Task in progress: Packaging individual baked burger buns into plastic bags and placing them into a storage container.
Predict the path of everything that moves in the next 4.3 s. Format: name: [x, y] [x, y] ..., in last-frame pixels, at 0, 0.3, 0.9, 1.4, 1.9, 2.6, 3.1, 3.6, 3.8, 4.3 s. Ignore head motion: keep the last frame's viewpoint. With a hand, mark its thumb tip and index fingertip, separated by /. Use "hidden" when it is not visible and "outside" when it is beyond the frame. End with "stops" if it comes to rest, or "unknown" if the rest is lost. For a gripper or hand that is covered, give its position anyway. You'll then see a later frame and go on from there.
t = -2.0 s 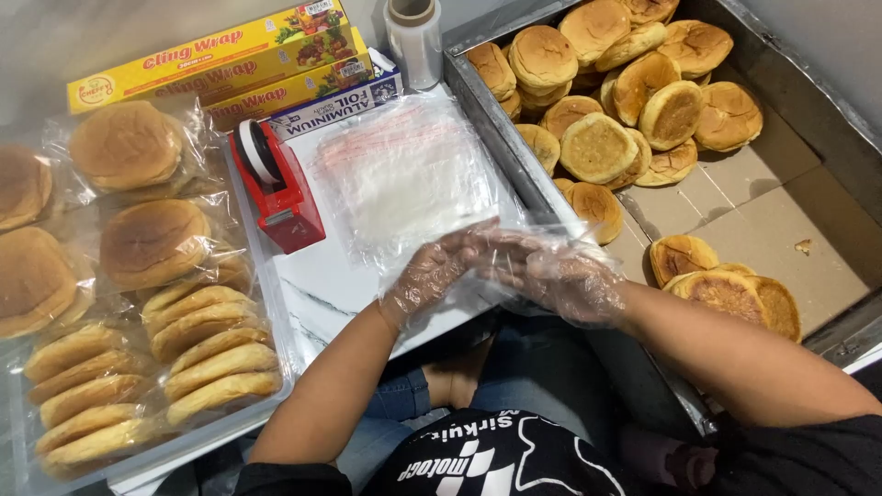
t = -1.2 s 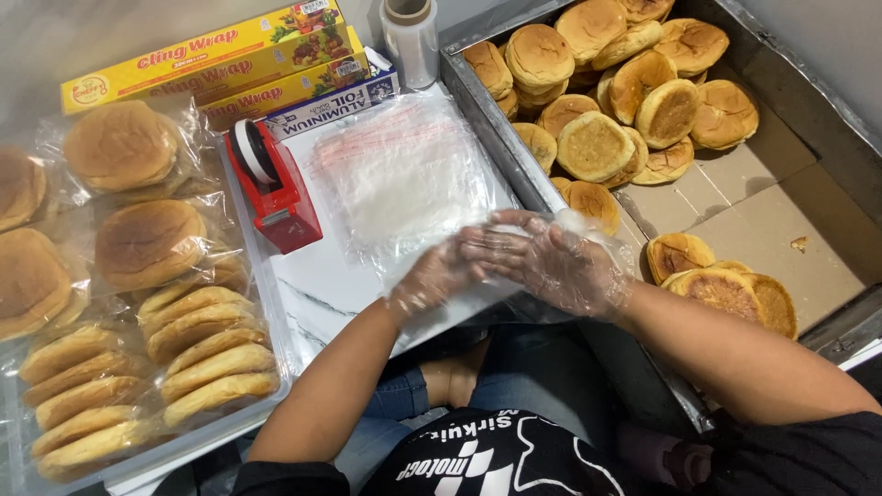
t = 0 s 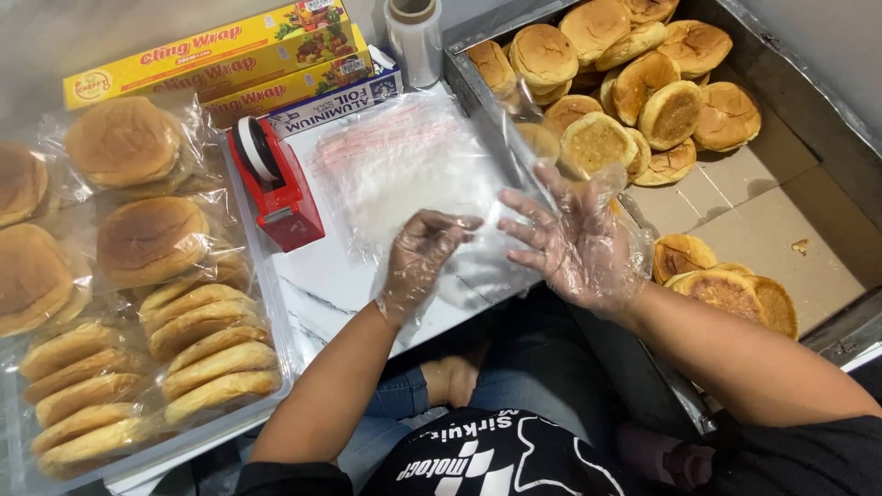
clear plastic bag: [507, 207] [498, 199] [507, 194] [512, 222] [511, 246] [482, 299] [473, 308] [485, 286] stops
left hand: [462, 228]/[457, 223] [446, 225]/[429, 222] [446, 228]/[438, 226] [492, 257]/[479, 245] [478, 248]/[468, 242] [438, 279]/[477, 235] [499, 277]/[496, 262] [466, 243]/[466, 260] [469, 243]/[487, 242] [478, 251]/[482, 231]
right hand: [595, 184]/[540, 166] [568, 197]/[548, 218] [542, 213]/[538, 229] [539, 233]/[527, 183] [505, 238]/[502, 229] [501, 329]/[483, 299] [495, 334]/[499, 306] [511, 309]/[501, 276] [510, 303]/[494, 278] [519, 306]/[486, 279]

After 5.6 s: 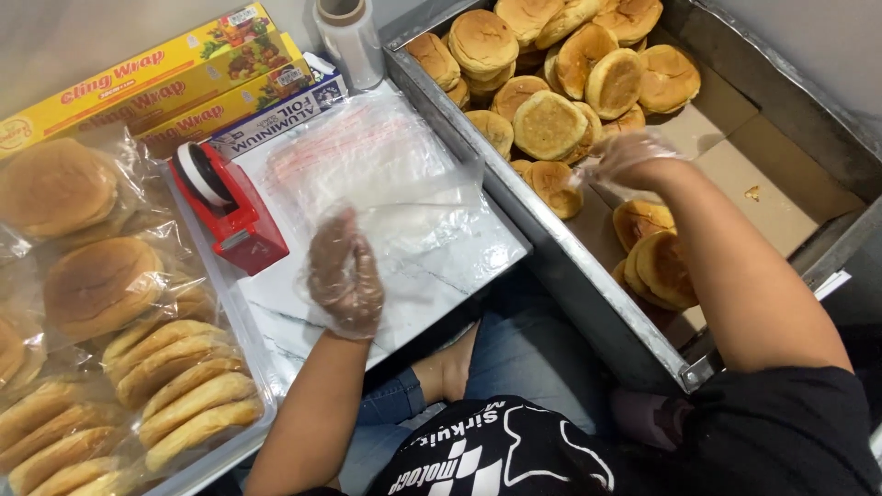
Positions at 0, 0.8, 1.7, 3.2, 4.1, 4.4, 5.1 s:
clear plastic bag: [407, 234] [430, 238] [433, 236] [453, 212] [438, 203] [435, 206] [448, 222]
golden burger bun: [554, 189] [550, 187] [520, 226] [450, 206] [443, 200] [443, 202] [438, 218]
left hand: [360, 234]/[356, 221] [397, 230]/[404, 203] [398, 237]/[407, 200] [454, 270]/[474, 247] [452, 337]/[478, 327] [354, 244]/[262, 195] [429, 232]/[411, 200]
right hand: [588, 174]/[588, 157] [566, 176]/[570, 165] [550, 203]/[514, 174] [473, 234]/[483, 180] [471, 223]/[469, 165] [460, 226]/[471, 161] [467, 232]/[476, 175]

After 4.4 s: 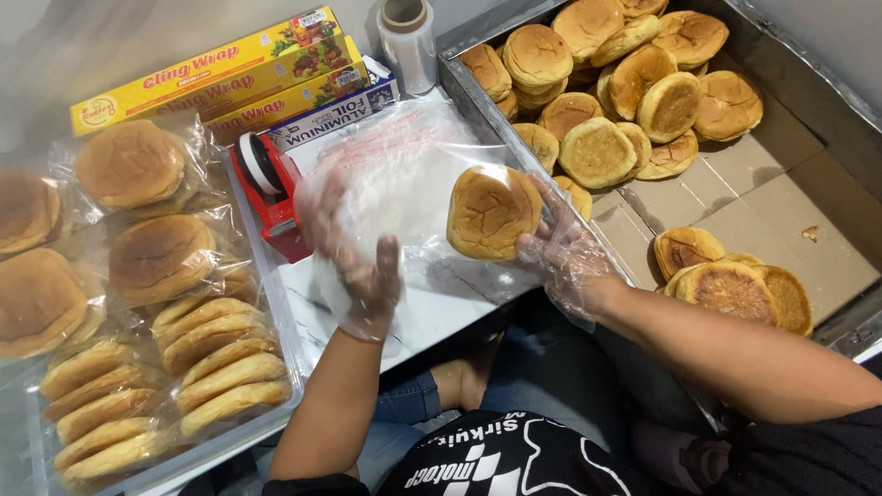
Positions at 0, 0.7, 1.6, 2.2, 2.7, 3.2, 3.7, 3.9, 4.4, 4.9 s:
clear plastic bag: [480, 216] [488, 233] [482, 249] [493, 244] [505, 255] [503, 256] [514, 262] [510, 255] [482, 227] [484, 230]
golden burger bun: [493, 214] [482, 227] [464, 243] [458, 240] [469, 250] [467, 249] [482, 256] [480, 248] [448, 226] [454, 229]
left hand: [398, 245]/[318, 190] [468, 241]/[453, 208] [478, 251]/[472, 229] [474, 252]/[464, 231] [490, 267]/[479, 244] [484, 252]/[477, 227] [499, 269]/[489, 244] [495, 265]/[481, 239] [473, 239]/[454, 216] [474, 234]/[454, 220]
right hand: [503, 238]/[519, 175] [508, 244]/[521, 188] [512, 261]/[515, 213] [526, 225]/[536, 208] [525, 268]/[518, 243] [508, 273]/[514, 253] [500, 261]/[501, 239] [503, 257]/[503, 230] [573, 212]/[517, 203] [542, 212]/[552, 204]

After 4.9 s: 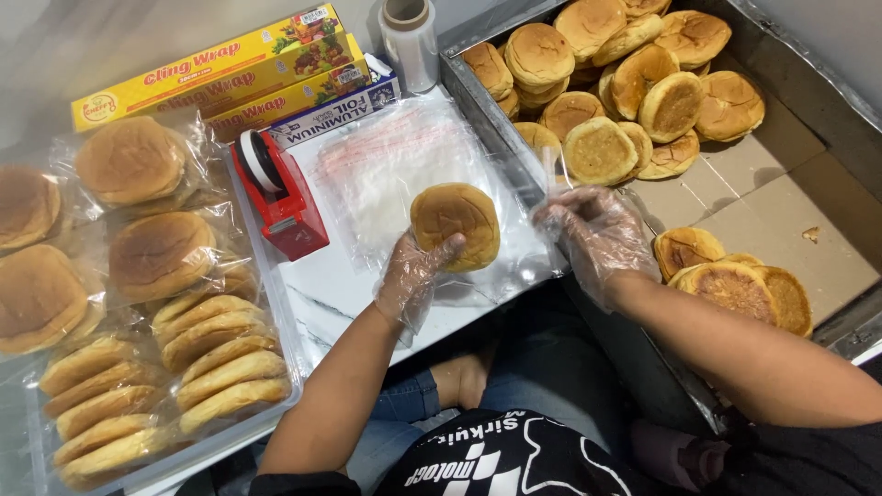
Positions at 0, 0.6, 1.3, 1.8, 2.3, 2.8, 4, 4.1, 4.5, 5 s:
clear plastic bag: [485, 227] [464, 226] [501, 219] [505, 238] [495, 242] [484, 232] [498, 228] [498, 228] [489, 218] [482, 212]
golden burger bun: [455, 226] [439, 214] [488, 234] [512, 253] [500, 256] [481, 250] [495, 249] [497, 248] [488, 239] [483, 229]
left hand: [475, 231]/[455, 217] [465, 226]/[437, 201] [468, 230]/[456, 207] [433, 221]/[457, 198] [455, 214]/[473, 215] [422, 212]/[447, 207] [498, 245]/[483, 220] [498, 243]/[482, 218] [477, 230]/[463, 210] [460, 223]/[451, 200]
right hand: [543, 210]/[553, 201] [489, 285]/[487, 233] [525, 213]/[524, 210] [542, 201]/[543, 195] [533, 208]/[540, 200] [493, 252]/[500, 223] [517, 210]/[517, 209] [526, 203]/[525, 202] [581, 181]/[558, 178] [505, 254]/[508, 221]

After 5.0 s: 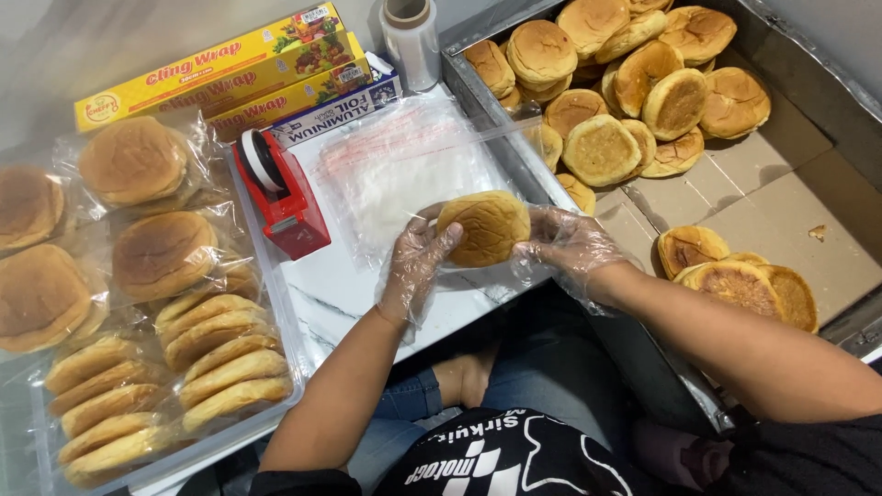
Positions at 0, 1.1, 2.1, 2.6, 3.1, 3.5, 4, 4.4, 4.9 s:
clear plastic bag: [482, 211] [486, 242] [488, 240] [498, 232] [509, 218] [507, 222] [483, 219] [486, 215] [494, 239]
golden burger bun: [484, 227] [485, 264] [485, 262] [500, 252] [512, 236] [511, 239] [481, 236] [486, 231] [495, 263]
left hand: [461, 222]/[451, 199] [445, 212]/[468, 214] [437, 212]/[463, 210] [435, 211]/[463, 208] [442, 221]/[438, 183] [477, 224]/[477, 211] [430, 200]/[449, 195] [420, 206]/[442, 194] [479, 217]/[489, 217]
right hand: [505, 253]/[509, 220] [558, 185]/[526, 197] [515, 231]/[513, 238] [555, 208]/[526, 221] [592, 193]/[565, 190] [573, 212]/[549, 201] [503, 255]/[508, 210] [508, 251]/[508, 223] [513, 216]/[516, 217]

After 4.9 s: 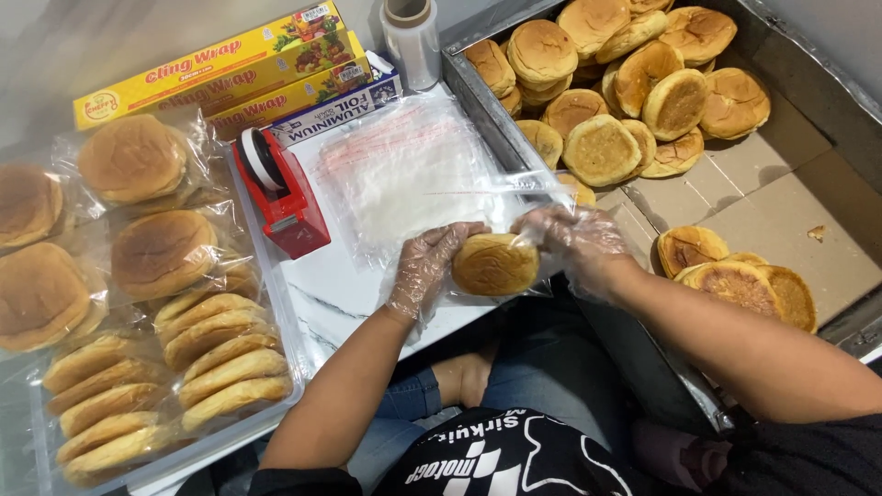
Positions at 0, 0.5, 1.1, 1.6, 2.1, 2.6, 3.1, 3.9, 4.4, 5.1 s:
clear plastic bag: [493, 241] [484, 235] [483, 242] [468, 246] [451, 286] stops
golden burger bun: [495, 265] [481, 255] [481, 250] [469, 238] [447, 270] [449, 272] [449, 271] [449, 278] stops
left hand: [478, 219]/[489, 218] [444, 203]/[472, 209] [448, 213]/[446, 212] [417, 255]/[431, 248] [430, 327]/[427, 311] [419, 339]/[424, 332] [422, 326]/[417, 335] [415, 299]/[410, 308] stops
right hand: [512, 218]/[515, 219] [549, 185]/[516, 197] [520, 229]/[521, 224] [516, 242]/[510, 239] [497, 299]/[496, 293] [497, 308]/[502, 306] [506, 292]/[515, 296] [503, 264]/[509, 270] [504, 258]/[510, 262] [492, 275]/[489, 258]

